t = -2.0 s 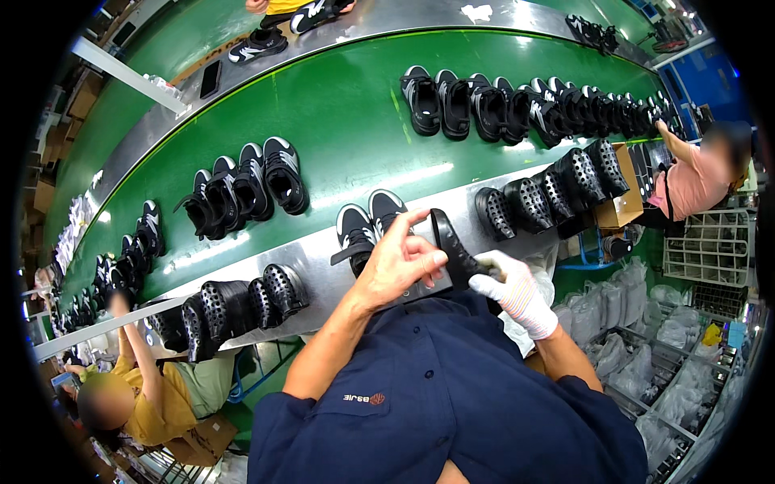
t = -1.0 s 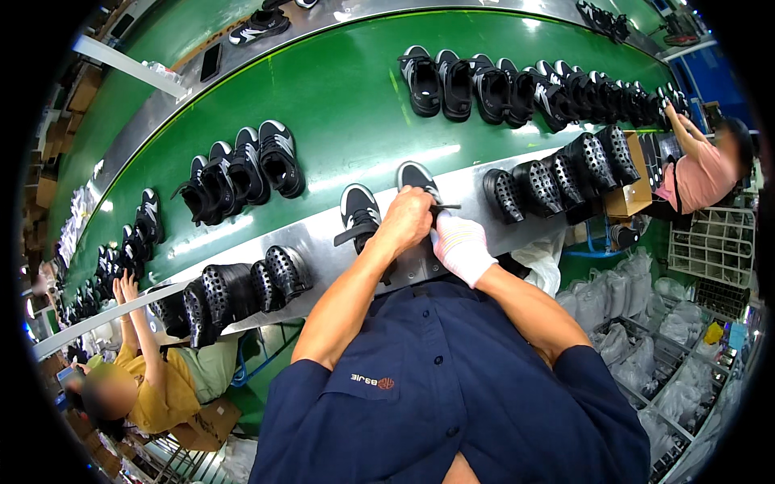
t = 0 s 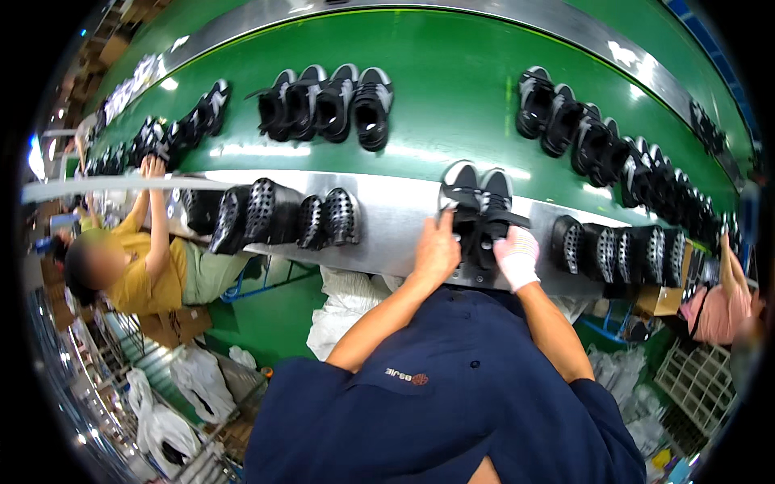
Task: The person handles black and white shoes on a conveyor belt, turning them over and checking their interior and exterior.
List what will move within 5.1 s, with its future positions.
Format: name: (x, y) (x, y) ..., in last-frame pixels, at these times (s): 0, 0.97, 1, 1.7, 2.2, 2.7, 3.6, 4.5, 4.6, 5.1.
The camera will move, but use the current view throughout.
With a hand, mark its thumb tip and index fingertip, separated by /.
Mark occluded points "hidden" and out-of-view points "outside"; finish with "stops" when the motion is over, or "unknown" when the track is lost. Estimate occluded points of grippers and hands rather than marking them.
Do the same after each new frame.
black and white sneaker: (458, 206) (468, 204) (468, 204) (472, 196) (438, 194) (457, 201) (440, 207) (355, 108) stops
black and white sneaker: (493, 215) (504, 217) (504, 217) (504, 217) (504, 217) (504, 217) (478, 209) (398, 107) stops
black and white sneaker: (533, 102) (533, 102) (533, 102) (533, 102) (533, 102) (533, 102) (533, 102) (513, 79) (510, 77) (497, 102)
black and white sneaker: (559, 120) (559, 120) (559, 120) (559, 120) (559, 120) (559, 120) (559, 120) (543, 100) (540, 95) (537, 108)
black and white sneaker: (587, 139) (587, 139) (587, 139) (587, 139) (587, 139) (587, 139) (587, 139) (587, 139) (579, 103) (540, 112)
black and white sneaker: (608, 154) (608, 154) (608, 154) (608, 154) (608, 154) (608, 154) (608, 154) (608, 154) (604, 115) (566, 135)
black perforated shoe insert: hidden (443, 246) (440, 266) (480, 251) hidden hidden hidden hidden hidden hidden
left hand: (459, 240)/(446, 212) (439, 257)/(424, 228) (442, 245)/(426, 215) (467, 223)/(467, 202) (452, 212)/(455, 206) (447, 235)/(443, 206) (465, 279)/(471, 250) (521, 144)/(516, 124) (520, 130)/(510, 120) (504, 153)/(516, 143)
right hand: (498, 238)/(506, 237) (441, 266)/(432, 257) (443, 275)/(433, 266) (489, 280)/(499, 282) (463, 236)/(465, 232) (462, 244)/(475, 230) (481, 244)/(492, 230) (555, 154)/(566, 153) (562, 142)/(572, 144) (516, 159)/(522, 143)

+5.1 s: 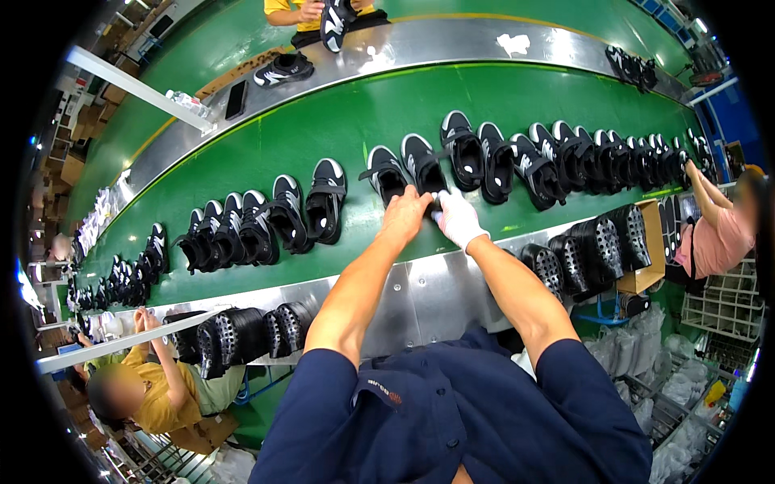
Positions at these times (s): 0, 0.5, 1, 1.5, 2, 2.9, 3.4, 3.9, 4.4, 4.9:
black and white sneaker: (387, 177) (379, 252) (376, 299) (371, 310) (371, 310) (371, 310) (387, 299) (394, 294) (394, 294) (396, 288)
black and white sneaker: (423, 169) (415, 243) (422, 317) (422, 317) (410, 295) (431, 269) (438, 281) (433, 287) stops
black perforated shoe insert: hidden hidden (548, 277) (548, 286) (441, 333) hidden hidden hidden hidden hidden
black perforated shoe insert: hidden hidden hidden hidden hidden (277, 334) (277, 334) (276, 336) (374, 350) (416, 336)
left hand: (419, 214)/(428, 199) (402, 252)/(413, 246) (402, 336)/(404, 319) (447, 332)/(444, 301) (426, 310)/(414, 286) (431, 296)/(412, 259) (400, 318)/(387, 299) (287, 355)/(270, 355) (376, 346)/(360, 323) (397, 310)/(385, 299)
right hand: (433, 215)/(434, 197) (419, 263)/(431, 246) (472, 330)/(484, 310) (547, 316)/(565, 302) (450, 353)/(466, 349) (449, 293)/(455, 284) (445, 305)/(463, 299) (409, 344)/(417, 334) (381, 370)/(380, 366) (422, 355)/(445, 348)

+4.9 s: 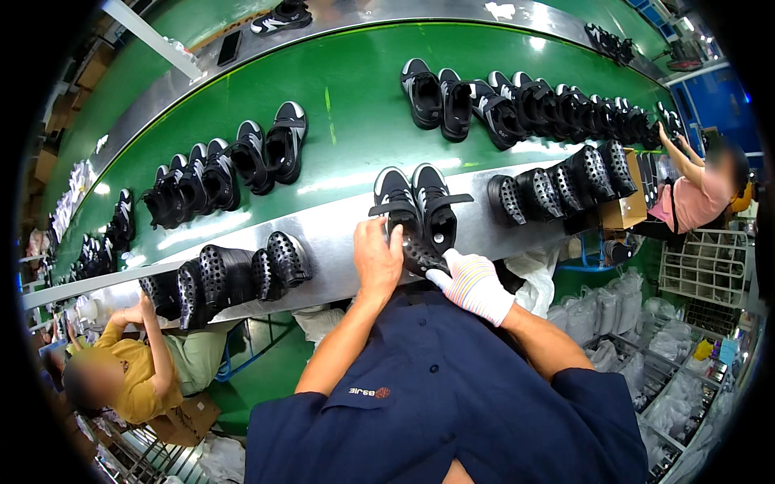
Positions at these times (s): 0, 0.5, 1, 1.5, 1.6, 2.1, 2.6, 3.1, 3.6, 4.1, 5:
black and white sneaker: (396, 206) (383, 211) (377, 213) (374, 212) (375, 213) (379, 217) (379, 260) (372, 274) (366, 280) (358, 224) (354, 224)
left hand: (398, 229)/(385, 217) (385, 223)/(385, 214) (380, 234)/(369, 207) (382, 230)/(384, 219) (380, 235)/(381, 223) (379, 255)/(354, 244) (350, 278)/(347, 242) (346, 283)/(362, 246) (347, 285)/(362, 250) (364, 253)/(340, 241) (433, 245)/(422, 239)
right hand: (429, 273)/(451, 267) (404, 249)/(411, 235) (397, 233)/(410, 225) (400, 235)/(410, 232) (401, 235)/(410, 232) (386, 239)/(398, 235) (397, 266)/(393, 255) (381, 270)/(385, 268) (373, 279)/(378, 273) (382, 259)/(396, 240) (429, 237)/(443, 233)

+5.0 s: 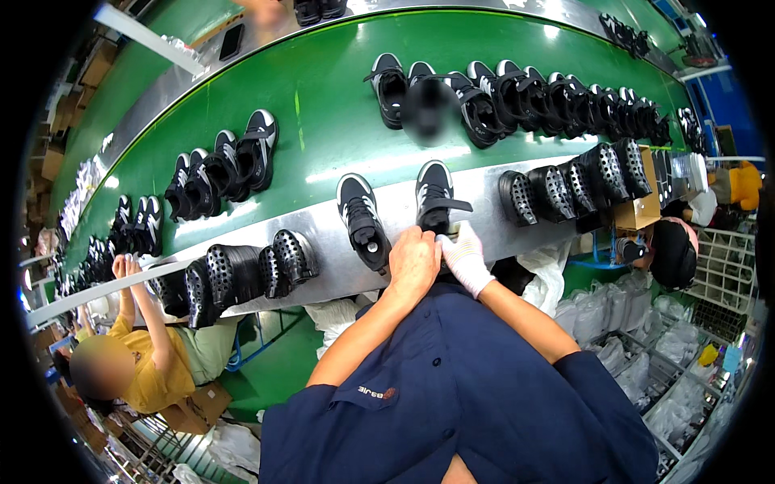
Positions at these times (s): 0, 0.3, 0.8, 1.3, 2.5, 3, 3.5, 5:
black and white sneaker: (362, 223) (362, 223) (362, 223) (362, 223) (362, 223) (363, 217) (316, 176) (262, 145)
black and white sneaker: (435, 201) (432, 201) (431, 198) (436, 201) (444, 194) (406, 206) (355, 160) (291, 130)
black and white sneaker: (390, 91) (390, 91) (390, 91) (390, 91) (390, 91) (390, 91) (390, 91) (370, 216)
black and white sneaker: (424, 100) (424, 100) (424, 100) (424, 100) (424, 100) (424, 100) (424, 100) (423, 201)
left hand: (441, 245)/(431, 238) (432, 227)/(421, 230) (425, 224)/(413, 231) (421, 222)/(423, 238) (435, 221)/(439, 210) (395, 273)/(396, 244) (365, 212)/(352, 204) (386, 240)/(383, 235)
right hand: (438, 235)/(453, 230) (420, 238)/(432, 242) (431, 240)/(436, 240) (427, 195)/(433, 206) (443, 229)/(450, 217) (415, 235)/(424, 233) (471, 151)/(473, 128) (444, 253)/(449, 226)

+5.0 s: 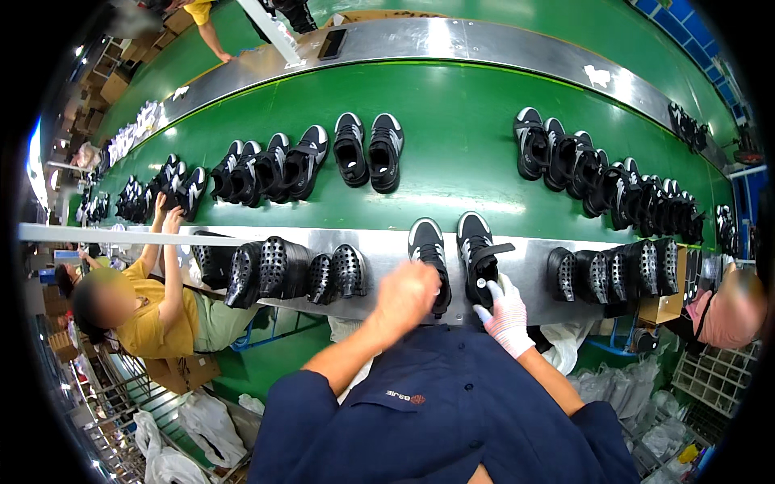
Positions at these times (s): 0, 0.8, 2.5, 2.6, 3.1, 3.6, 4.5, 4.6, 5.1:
black perforated shoe insert: hidden hidden (544, 292) (542, 294) (517, 299) (487, 295) hidden hidden hidden
left hand: (433, 284)/(432, 279) (388, 213)/(390, 204) (535, 283)/(530, 284) (530, 286)/(525, 287) (505, 305)/(503, 306) (470, 265)/(465, 252) (489, 270)/(490, 228) (487, 274)/(483, 227) (433, 304)/(412, 284)
right hand: (479, 308)/(491, 284) (578, 317)/(600, 313) (601, 304)/(616, 299) (599, 301)/(614, 296) (501, 322)/(517, 316) (487, 316)/(507, 315) (500, 276)/(513, 264) (498, 272)/(511, 264) (500, 268)/(504, 261)

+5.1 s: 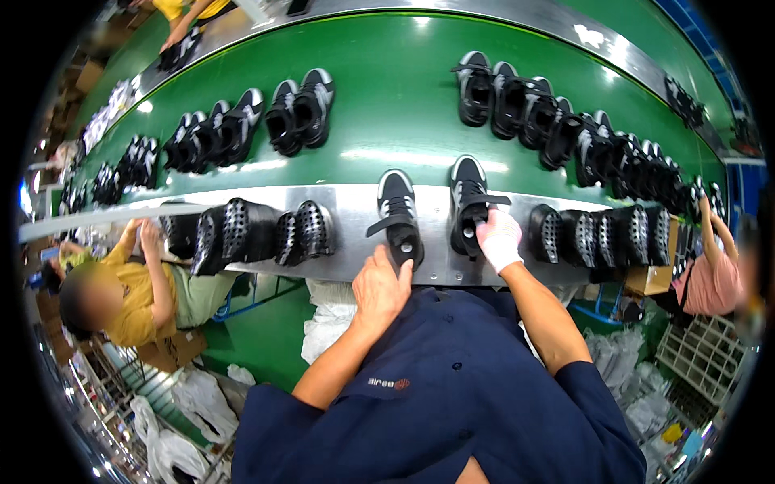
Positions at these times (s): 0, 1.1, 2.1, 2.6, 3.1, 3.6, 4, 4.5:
black and white sneaker: (400, 219) (409, 203) (435, 193) (420, 200) (422, 202) (417, 216) (390, 217) (314, 104)
black and white sneaker: (469, 206) (470, 212) (470, 212) (470, 212) (470, 212) (470, 212) (427, 211) (368, 94)
black perforated shoe insert: hidden (378, 241) (447, 255) hidden hidden hidden hidden hidden
left hand: (411, 262)/(389, 241) (373, 285)/(352, 271) (433, 229)/(435, 214) (428, 215)/(427, 212) (416, 237)/(406, 192) (416, 259)/(413, 234) (434, 268)/(426, 252) (393, 142)/(395, 113)
right hand: (482, 225)/(487, 218) (387, 250)/(385, 246) (461, 277)/(473, 278) (429, 247)/(429, 244) (428, 235)/(447, 219) (470, 235)/(483, 231) (447, 237)/(452, 217) (495, 143)/(509, 119)

